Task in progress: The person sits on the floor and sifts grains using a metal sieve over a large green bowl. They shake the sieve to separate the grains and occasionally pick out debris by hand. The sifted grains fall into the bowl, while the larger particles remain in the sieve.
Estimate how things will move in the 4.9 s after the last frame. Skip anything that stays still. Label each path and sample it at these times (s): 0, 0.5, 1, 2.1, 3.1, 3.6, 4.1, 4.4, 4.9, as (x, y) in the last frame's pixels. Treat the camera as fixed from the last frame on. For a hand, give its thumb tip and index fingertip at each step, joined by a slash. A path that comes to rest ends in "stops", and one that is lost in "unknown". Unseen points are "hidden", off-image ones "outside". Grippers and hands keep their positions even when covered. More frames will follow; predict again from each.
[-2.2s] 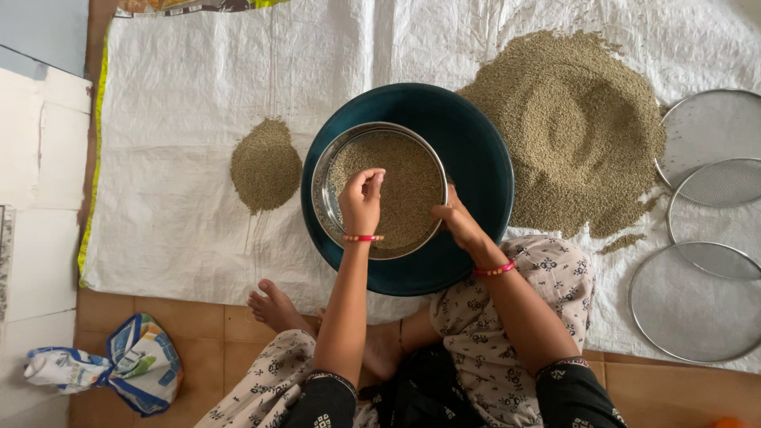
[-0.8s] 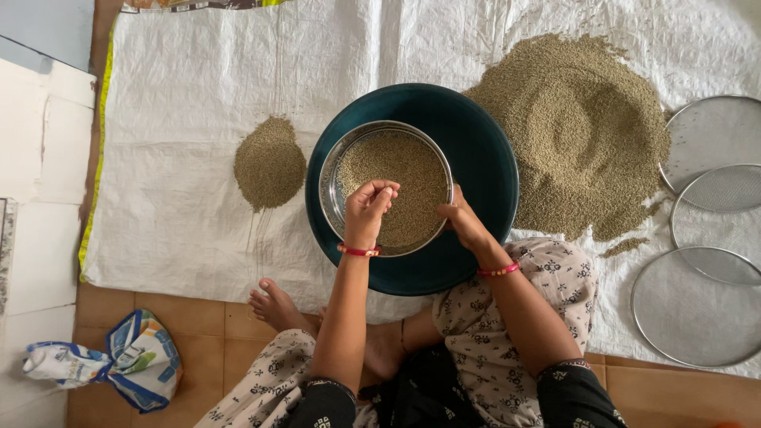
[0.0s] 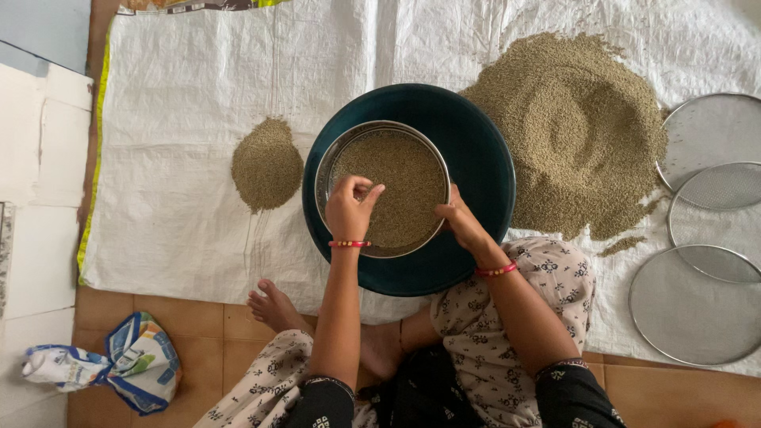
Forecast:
round steel sieve with tall rim: (383, 189) (385, 193) (402, 170) (397, 173) (391, 184) (404, 173) (418, 156) (410, 164) (400, 173)
left hand: (381, 186)/(366, 184) (438, 212)/(440, 191) (323, 185)/(326, 171) (297, 220)/(295, 198) (296, 217)/(295, 196) (295, 219)/(296, 199) (298, 219)/(299, 200) (300, 219)/(301, 201) (313, 210)/(319, 192)
right hand: (435, 213)/(438, 181) (437, 215)/(435, 187) (449, 201)/(443, 182) (446, 201)/(438, 186) (443, 207)/(435, 201) (449, 203)/(443, 190) (449, 201)/(447, 187) (451, 200)/(450, 179) (444, 210)/(447, 175)

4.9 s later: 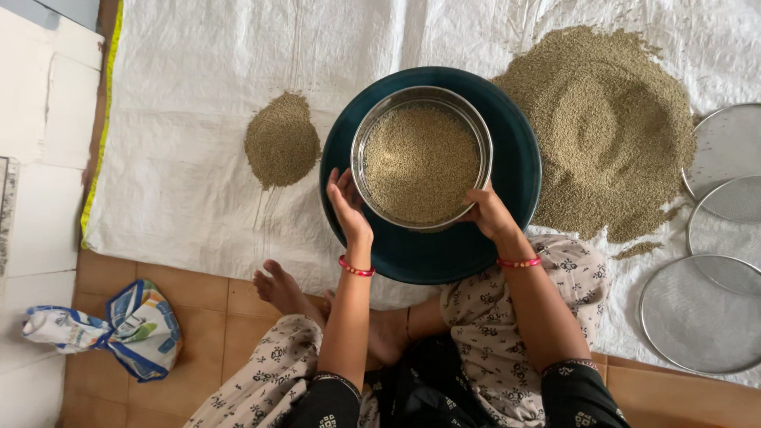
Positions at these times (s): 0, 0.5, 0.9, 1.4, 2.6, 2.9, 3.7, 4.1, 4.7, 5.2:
round steel sieve with tall rim: (422, 157) (417, 161) (435, 142) (381, 129) (210, 137) (223, 129) (456, 132) (621, 73) (660, 85) (671, 99)
left hand: (329, 188)/(335, 170) (345, 181)/(344, 160) (382, 188)/(376, 168) (352, 193)/(351, 188) (260, 181)/(216, 188) (263, 183)/(216, 185) (426, 203)/(405, 174) (411, 189)/(383, 161) (352, 191)/(312, 174) (350, 191)/(311, 175)
right hand: (465, 199)/(469, 162) (467, 202)/(454, 180) (476, 190)/(467, 166) (478, 165)/(466, 150) (480, 162)/(470, 151) (481, 161)/(473, 149) (494, 173)/(481, 151) (608, 154)/(649, 145) (615, 154)/(678, 140) (623, 158)/(664, 157)

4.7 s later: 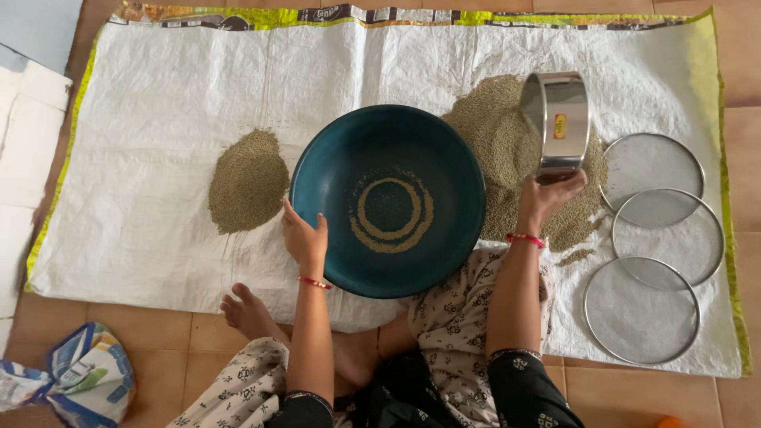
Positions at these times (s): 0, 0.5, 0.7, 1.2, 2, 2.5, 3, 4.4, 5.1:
round steel sieve with tall rim: (555, 124) (566, 136) (573, 141) (580, 140) (424, 142) (371, 181) (375, 185) (356, 183) (364, 177)
left hand: (320, 215)/(283, 199) (318, 215)/(282, 200) (318, 215)/(281, 200) (318, 218)/(281, 200) (320, 213)/(282, 198) (319, 212)/(286, 194) (298, 198)/(311, 182) (289, 192)/(302, 175) (292, 190)/(305, 175)
right hand: (534, 177)/(575, 163) (541, 181)/(570, 180) (549, 180)/(578, 183) (548, 179)/(574, 186) (444, 194)/(442, 180) (408, 209)/(400, 204) (423, 191)/(413, 193) (440, 183)/(418, 174) (451, 178)/(424, 169)

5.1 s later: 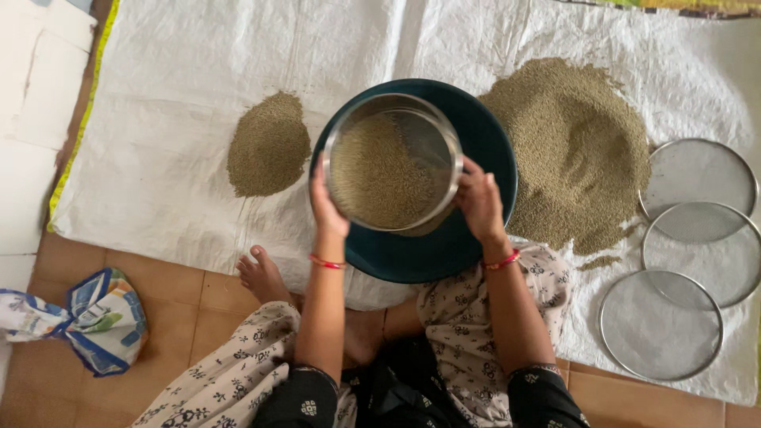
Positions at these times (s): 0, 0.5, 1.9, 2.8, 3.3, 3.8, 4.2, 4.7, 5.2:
round steel sieve with tall rim: (392, 163) (382, 172) (433, 171) (427, 174) (418, 172) (396, 175) (438, 174) (435, 175) (418, 176)
left hand: (314, 171)/(329, 154) (312, 174)/(330, 163) (344, 185)/(362, 170) (337, 193)/(354, 173) (338, 196)/(351, 174) (318, 193)/(326, 171) (357, 192)/(368, 168) (359, 195)/(366, 169) (342, 193)/(348, 167)
right hand: (491, 175)/(460, 159) (490, 176)/(449, 163) (515, 171)/(481, 160) (503, 170)/(472, 162) (503, 176)/(475, 158) (497, 177)/(462, 166) (511, 172)/(480, 164) (507, 174)/(476, 165) (495, 173)/(469, 165)

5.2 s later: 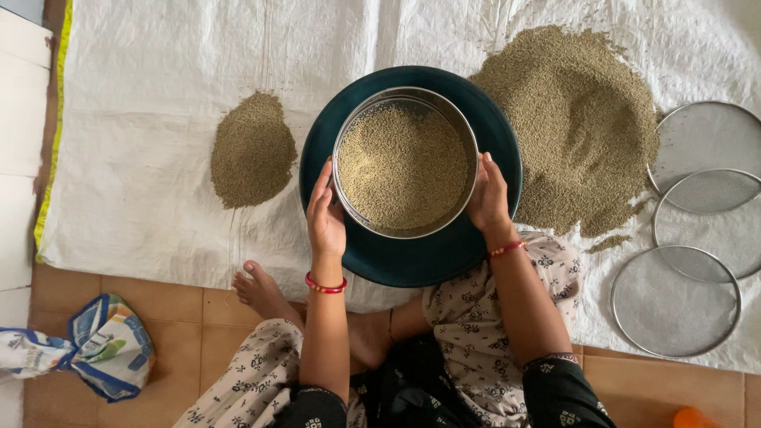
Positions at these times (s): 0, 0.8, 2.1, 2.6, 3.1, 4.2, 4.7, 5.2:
round steel sieve with tall rim: (405, 163) (423, 148) (434, 138) (397, 161) (415, 161) (398, 163) (390, 157) (416, 151)
left hand: (326, 191)/(330, 161) (350, 188)/(354, 177) (342, 192)/(338, 196) (311, 180)/(324, 166) (328, 184)/(346, 165) (308, 188)/(327, 166) (302, 181)/(321, 159) (322, 178)/(340, 156)
right hand: (488, 152)/(460, 145) (470, 185)/(469, 154) (474, 182)/(478, 154) (449, 190)/(449, 157) (499, 153)/(467, 142) (491, 154)/(459, 144) (486, 150)/(452, 139) (501, 140)/(474, 133)

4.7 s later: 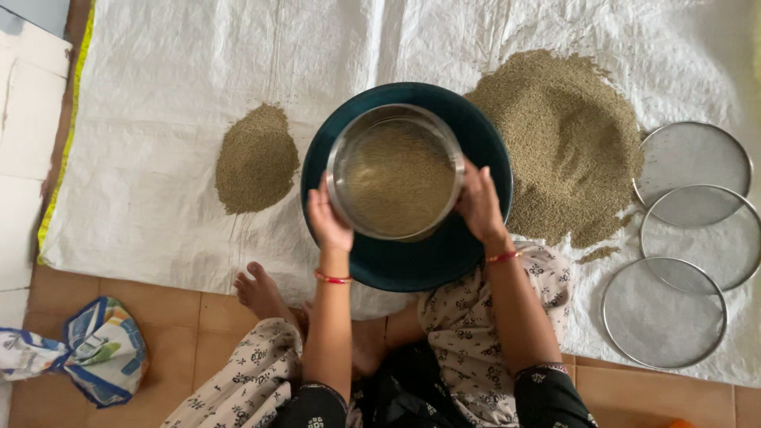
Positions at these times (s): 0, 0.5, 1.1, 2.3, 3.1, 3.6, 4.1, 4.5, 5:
round steel sieve with tall rim: (395, 172) (419, 168) (391, 178) (374, 183) (440, 177) (428, 184) stops
left hand: (309, 193)/(328, 173) (329, 191)/(347, 171) (312, 199)/(326, 177) (301, 202)/(314, 177) (355, 205)/(368, 179) (362, 208)/(362, 183) (376, 219)/(359, 183) stops
right hand: (486, 167)/(454, 157) (500, 158)/(474, 153) (491, 169)/(449, 160) (495, 168)/(440, 172) (513, 161)/(484, 160) (478, 186)/(477, 170) (484, 195)/(480, 167) stops

